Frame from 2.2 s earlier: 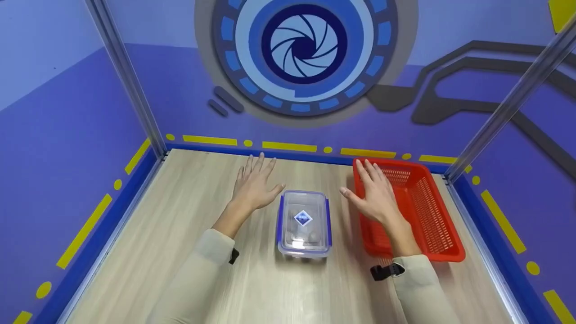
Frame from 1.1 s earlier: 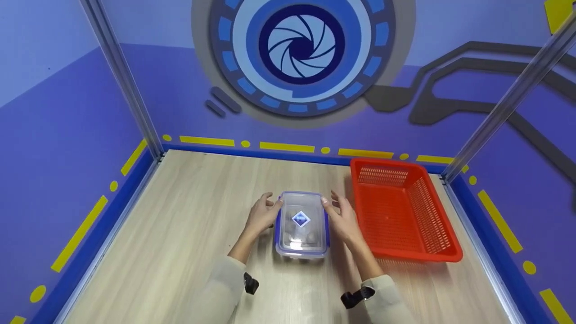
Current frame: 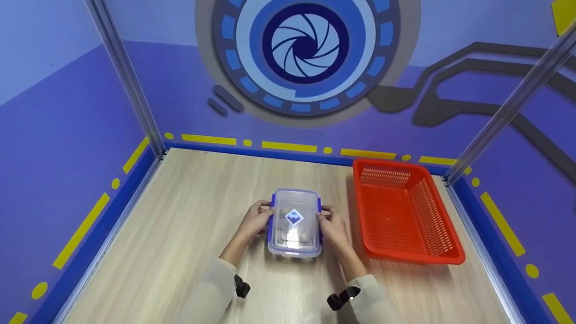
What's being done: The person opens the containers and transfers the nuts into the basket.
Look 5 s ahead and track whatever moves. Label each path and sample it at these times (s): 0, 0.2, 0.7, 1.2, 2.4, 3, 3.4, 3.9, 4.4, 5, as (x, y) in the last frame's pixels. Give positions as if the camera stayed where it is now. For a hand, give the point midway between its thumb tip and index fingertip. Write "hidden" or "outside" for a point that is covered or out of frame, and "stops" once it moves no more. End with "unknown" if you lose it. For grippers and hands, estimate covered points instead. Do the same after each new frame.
clear plastic lid with blue seal and diamond sticker: (294, 221) (288, 219) stops
clear plastic container with blue latches: (294, 226) (288, 224) stops
right hand: (322, 214) (316, 212) (312, 213) (310, 210) (311, 211) (312, 209) (316, 215) (315, 210) (305, 217) (304, 218)

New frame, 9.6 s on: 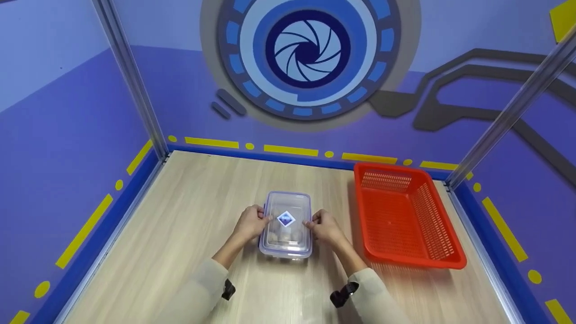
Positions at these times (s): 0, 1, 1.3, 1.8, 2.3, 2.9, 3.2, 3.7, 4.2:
clear plastic lid with blue seal and diamond sticker: (286, 223) (286, 223) (286, 223) (287, 216) (289, 209) (274, 192) (264, 184) (250, 178) (237, 187)
left hand: (271, 218) (271, 219) (271, 218) (271, 213) (271, 204) (257, 185) (243, 178) (225, 172) (214, 179)
right hand: (312, 225) (312, 225) (312, 225) (312, 221) (314, 213) (300, 200) (295, 187) (284, 183) (272, 189)

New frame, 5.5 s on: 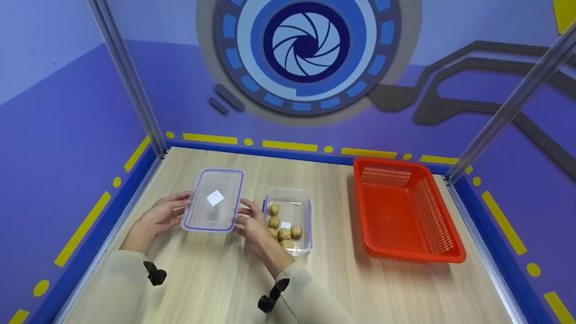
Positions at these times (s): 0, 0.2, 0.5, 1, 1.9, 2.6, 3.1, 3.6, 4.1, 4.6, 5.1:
clear plastic lid with blue seal and diamond sticker: (213, 200) (211, 205) (210, 211) (210, 217) stops
left hand: (197, 200) (195, 205) (194, 212) (194, 216) (194, 218) (222, 203) (250, 203) (265, 206) (271, 202) stops
right hand: (241, 213) (237, 219) (236, 224) (238, 230) (236, 228) (248, 217) (279, 214) (287, 215) (282, 207) stops

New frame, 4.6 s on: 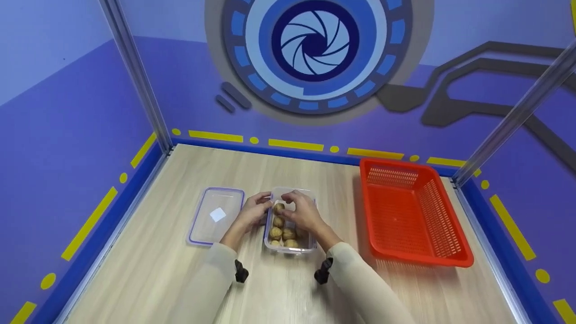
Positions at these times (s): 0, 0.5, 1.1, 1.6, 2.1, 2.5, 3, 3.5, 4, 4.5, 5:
walnut: (279, 208) (279, 208) (278, 208) (279, 210) (283, 212) (283, 213) (284, 212) (297, 205) (336, 200) (384, 187) (396, 187)
right hand: (285, 207) (285, 208) (282, 210) (285, 214) (285, 214) (286, 215) (285, 214) (300, 209) (338, 204) (387, 191) (399, 192)

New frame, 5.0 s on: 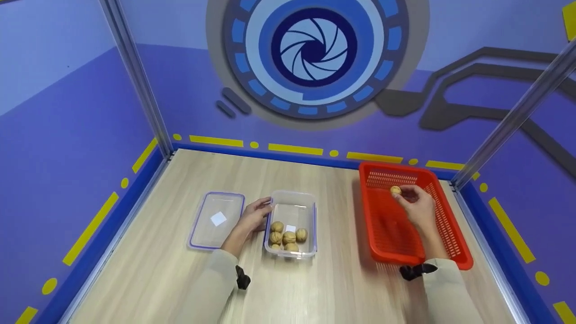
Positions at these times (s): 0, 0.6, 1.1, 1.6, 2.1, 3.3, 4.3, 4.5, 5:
walnut: (395, 191) (393, 195) (392, 196) (393, 196) (385, 207) stops
right hand: (398, 195) (396, 198) (395, 199) (396, 199) (396, 197) (301, 214) (282, 223) stops

